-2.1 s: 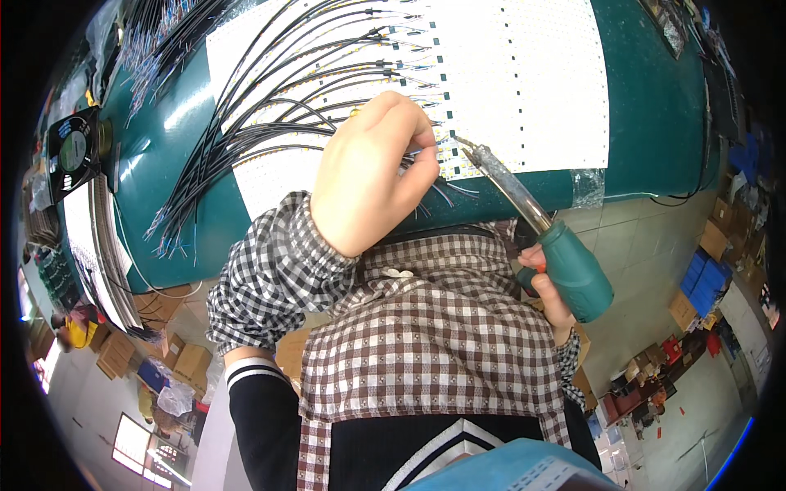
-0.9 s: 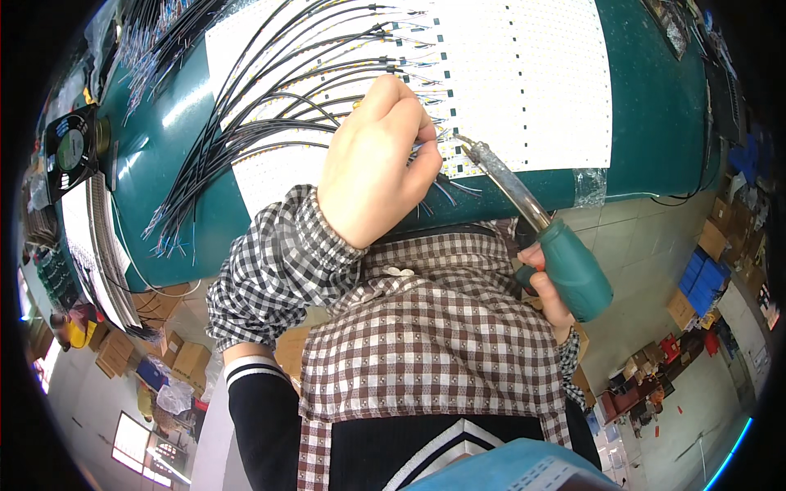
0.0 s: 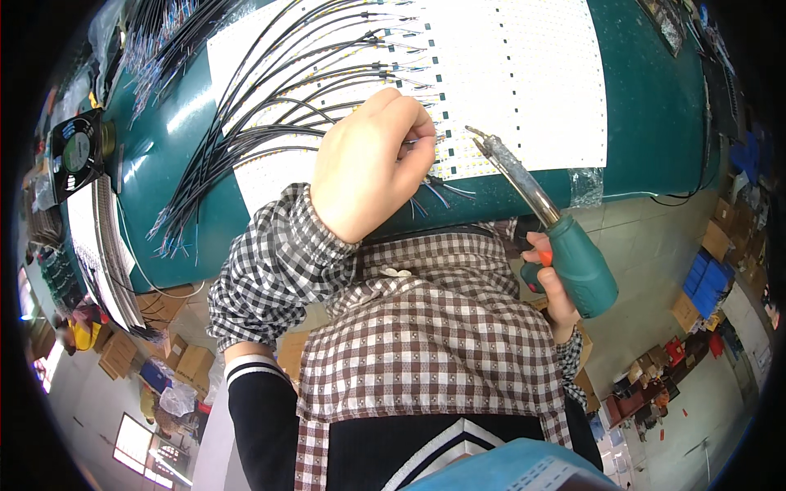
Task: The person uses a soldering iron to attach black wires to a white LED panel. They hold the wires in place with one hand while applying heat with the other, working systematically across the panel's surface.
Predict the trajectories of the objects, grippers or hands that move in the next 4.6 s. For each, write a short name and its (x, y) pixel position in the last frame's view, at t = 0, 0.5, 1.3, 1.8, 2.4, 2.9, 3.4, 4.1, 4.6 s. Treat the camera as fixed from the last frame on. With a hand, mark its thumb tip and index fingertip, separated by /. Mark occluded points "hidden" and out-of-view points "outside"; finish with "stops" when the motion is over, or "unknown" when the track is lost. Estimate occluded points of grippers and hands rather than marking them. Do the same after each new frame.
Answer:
green soldering iron: (558, 227) (549, 230) (546, 230) (543, 228) (547, 231) (563, 224) (590, 210) (580, 221) (576, 228)
black wire: (282, 99) (282, 99) (282, 99) (282, 99) (282, 99) (282, 99) (287, 95) (293, 89) (297, 86)
left hand: (421, 140)/(419, 135) (418, 142)/(418, 137) (420, 141)/(417, 136) (419, 141)/(417, 137) (418, 141)/(416, 137) (423, 178)/(428, 165) (395, 172)/(387, 160) (430, 169)/(426, 161) (421, 159)/(420, 152)
right hand: (525, 271)/(554, 222) (516, 276)/(544, 228) (513, 277)/(542, 228) (512, 275)/(539, 228) (512, 277)/(542, 229) (546, 266)/(544, 241) (570, 249)/(558, 236) (560, 266)/(554, 238) (557, 273)/(551, 237)

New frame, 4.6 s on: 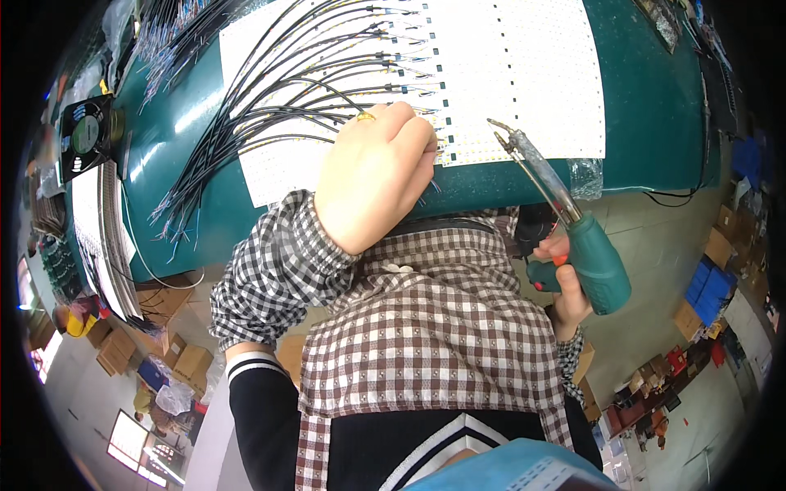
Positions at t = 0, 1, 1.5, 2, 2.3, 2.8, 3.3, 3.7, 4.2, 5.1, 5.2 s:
green soldering iron: (578, 225) (557, 233) (549, 234) (544, 232) (542, 231) (548, 232) (559, 227) (558, 227) (561, 228) (547, 234) (546, 234)
right hand: (560, 270)/(553, 234) (529, 279)/(545, 237) (521, 278)/(541, 237) (513, 280)/(541, 232) (511, 279)/(539, 231) (518, 275)/(542, 229) (546, 265)/(542, 232) (545, 267)/(543, 232) (545, 268)/(545, 230) (516, 278)/(544, 231) (516, 278)/(544, 231)

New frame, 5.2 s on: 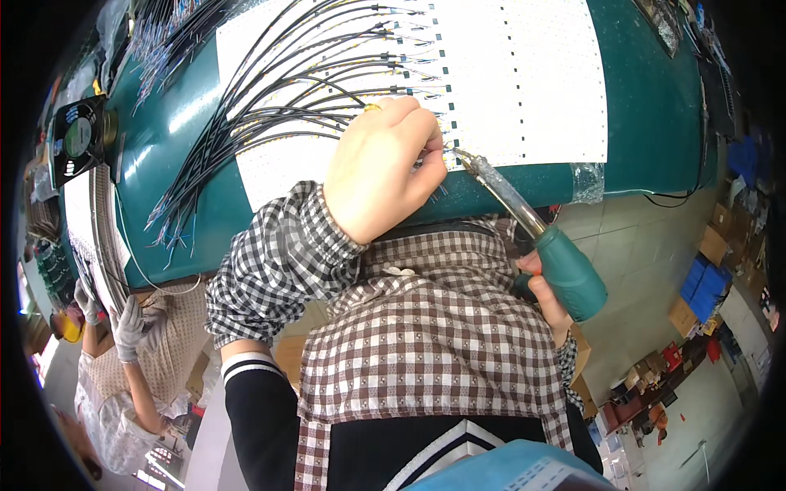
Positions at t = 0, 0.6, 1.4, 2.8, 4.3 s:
green soldering iron: (547, 237) (542, 234) (578, 224) (579, 233) (544, 246)
left hand: (430, 152)/(424, 146) (429, 153)/(424, 147) (389, 165)/(405, 149) (419, 177)/(426, 169) (424, 168)/(419, 163)
right hand: (516, 281)/(544, 233) (513, 280)/(538, 235) (559, 269)/(552, 246) (560, 275)/(553, 251) (513, 291)/(541, 245)

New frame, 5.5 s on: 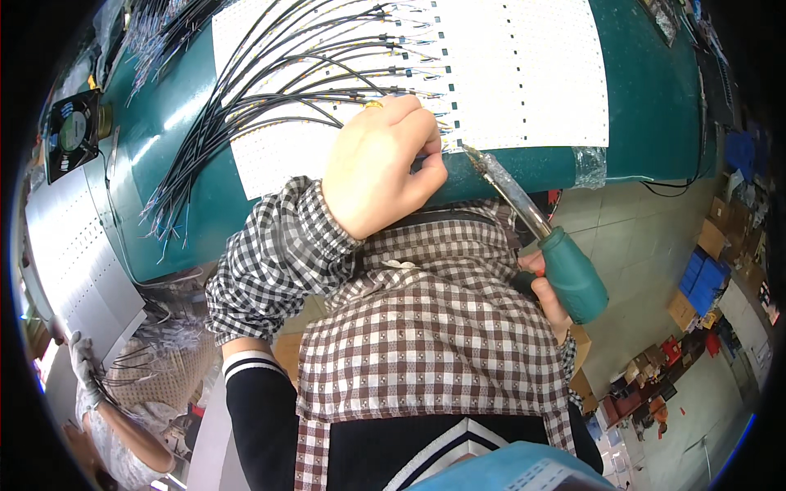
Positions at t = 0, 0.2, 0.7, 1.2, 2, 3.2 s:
green soldering iron: (551, 237) (554, 235) (555, 239) (545, 238) (556, 236) (677, 173)
black wire: (284, 119) (284, 119) (287, 119) (288, 119) (287, 121) (251, 117)
right hand: (518, 283)/(544, 237) (521, 282)/(547, 235) (524, 283)/(549, 237) (512, 285)/(539, 239) (525, 281)/(548, 236) (663, 204)/(648, 181)

